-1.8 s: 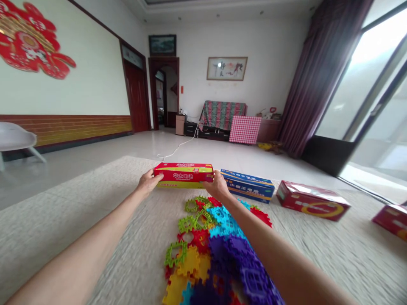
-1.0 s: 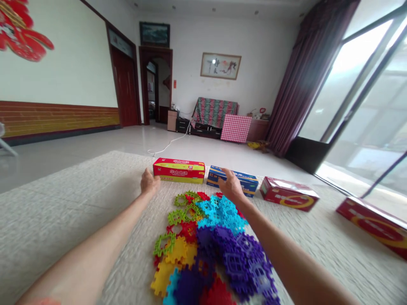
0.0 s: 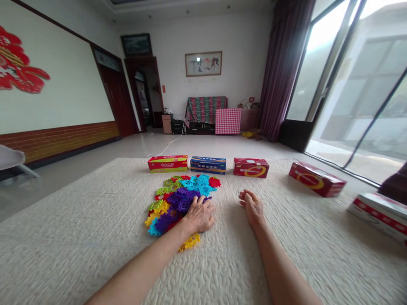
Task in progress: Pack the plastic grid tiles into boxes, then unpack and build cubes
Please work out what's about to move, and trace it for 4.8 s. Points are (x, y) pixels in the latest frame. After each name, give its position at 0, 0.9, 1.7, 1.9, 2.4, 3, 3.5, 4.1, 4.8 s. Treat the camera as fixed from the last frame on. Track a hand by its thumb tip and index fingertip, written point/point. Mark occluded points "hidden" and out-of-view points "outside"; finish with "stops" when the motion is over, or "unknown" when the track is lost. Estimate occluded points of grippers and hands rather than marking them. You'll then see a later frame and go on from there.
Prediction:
pile of colorful plastic grid tiles: (180, 208) (160, 205) (155, 212) (152, 212) (152, 204) (137, 205) (111, 211) (116, 208) (113, 196)
left hand: (214, 216)/(215, 211) (223, 186)/(220, 182) (182, 213)/(186, 198) (184, 248)/(190, 215) (179, 242)/(185, 218) (146, 225)/(157, 206) (117, 270)/(132, 234) (127, 231)/(127, 210) (105, 214)/(100, 200)
right hand: (245, 193)/(243, 192) (240, 192)/(237, 191) (192, 204)/(195, 195) (192, 204)/(195, 195) (183, 201)/(182, 195) (166, 197)/(165, 193) (155, 216)/(160, 207) (138, 248)/(152, 215) (111, 227)/(122, 205)

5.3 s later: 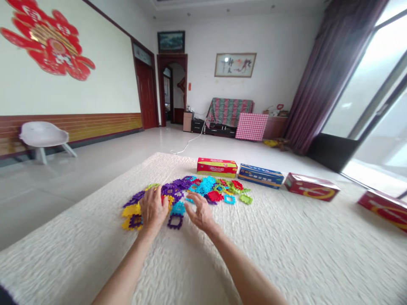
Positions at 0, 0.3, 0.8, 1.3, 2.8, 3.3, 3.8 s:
pile of colorful plastic grid tiles: (184, 196) (179, 198) (179, 199) (177, 198) (158, 202) (154, 205) (153, 202)
left hand: (167, 196)/(165, 186) (221, 185)/(222, 181) (242, 189)/(241, 186) (224, 196)/(222, 192) (185, 209)/(189, 196) (168, 226)/(171, 210) (146, 217)/(146, 208)
right hand: (187, 203)/(187, 196) (243, 190)/(244, 186) (238, 193)/(244, 185) (223, 203)/(226, 191) (198, 177)/(196, 177) (188, 196)/(189, 189) (168, 217)/(174, 203)

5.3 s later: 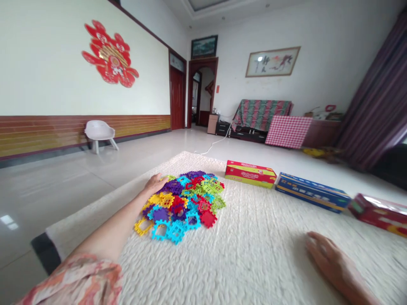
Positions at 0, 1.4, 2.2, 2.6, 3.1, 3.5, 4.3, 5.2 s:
pile of colorful plastic grid tiles: (183, 204) (197, 205) (211, 199) (217, 205) (217, 205) (217, 205) (220, 205) (249, 210)
left hand: (168, 178)/(165, 176) (198, 230)/(191, 216) (279, 245)/(275, 231) (228, 225)/(232, 219) (214, 231)/(219, 224) (208, 228)/(214, 219) (201, 206)/(196, 199) (268, 225)/(270, 220)
right hand: (306, 240)/(304, 232) (203, 266)/(211, 218) (290, 271)/(287, 247) (271, 300)/(262, 273) outside/(228, 295) (256, 257)/(250, 235) (218, 230)/(226, 213) (292, 248)/(282, 235)

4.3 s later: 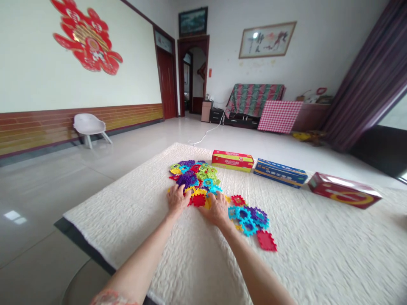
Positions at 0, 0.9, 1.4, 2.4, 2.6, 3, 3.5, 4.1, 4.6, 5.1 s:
pile of colorful plastic grid tiles: (203, 188) (226, 191) (234, 196) (241, 192) (237, 192) (237, 189) (237, 190) (237, 192) (228, 192) (227, 192)
left hand: (188, 190)/(184, 185) (240, 201)/(241, 197) (247, 220)/(241, 202) (262, 214)/(264, 202) (257, 215)/(266, 203) (255, 197)/(257, 192) (225, 176)/(228, 173) (209, 164)/(207, 163) (207, 164)/(205, 167) (197, 168)/(196, 165)
right hand: (201, 207)/(208, 194) (253, 214)/(248, 207) (272, 235)/(277, 218) (280, 236)/(278, 223) (280, 231)/(274, 222) (264, 209)/(262, 201) (256, 210)/(252, 204) (258, 210)/(254, 202) (219, 190)/(218, 178) (213, 189)/(211, 178)

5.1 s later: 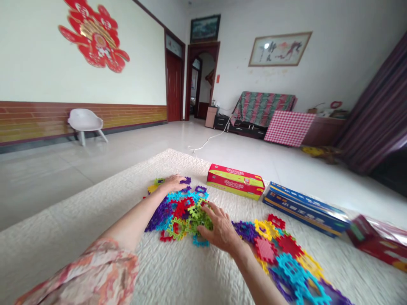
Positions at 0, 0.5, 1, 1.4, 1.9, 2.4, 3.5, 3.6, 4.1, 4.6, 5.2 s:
pile of colorful plastic grid tiles: (223, 230) (234, 240) (240, 250) (245, 254) (241, 249) (249, 257) (270, 276) (271, 279) (265, 271) (266, 275) (269, 278)
left hand: (187, 186)/(186, 181) (208, 203)/(212, 200) (242, 222)/(248, 206) (168, 189)/(167, 180) (165, 203)/(166, 197) (174, 212)/(174, 205) (273, 239)/(272, 224) (258, 233)/(259, 221) (205, 230)/(208, 216) (201, 241)/(208, 238) (197, 256)/(204, 255)
right hand: (201, 228)/(201, 208) (232, 246)/(222, 227) (280, 254)/(272, 237) (192, 274)/(192, 240) (161, 259)/(182, 212) (175, 251)/(181, 211) (293, 275)/(296, 246) (292, 280)/(291, 249) outside/(203, 254) outside/(202, 266) (210, 292)/(208, 261)

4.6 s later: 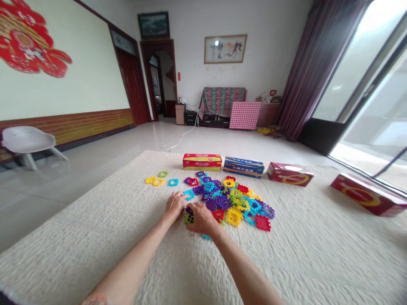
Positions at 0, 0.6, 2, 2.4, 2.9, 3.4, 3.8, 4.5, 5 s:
pile of colorful plastic grid tiles: (223, 203) (223, 203) (225, 202) (226, 204) (226, 205) (228, 200) (229, 197) (230, 204) (229, 209)
left hand: (185, 201)/(189, 199) (183, 208)/(188, 207) (190, 216)/(195, 204) (194, 212)/(199, 204) (210, 195)/(215, 190) (165, 177)/(165, 173) (166, 180)/(167, 177) (180, 194)/(182, 194) (208, 187)/(210, 190)
right hand: (190, 226)/(186, 209) (193, 219)/(190, 206) (202, 224)/(199, 219) (213, 214)/(205, 207) (237, 194)/(233, 188) (188, 188)/(187, 181) (174, 188)/(178, 179) (189, 197)/(186, 187) (227, 193)/(228, 184)

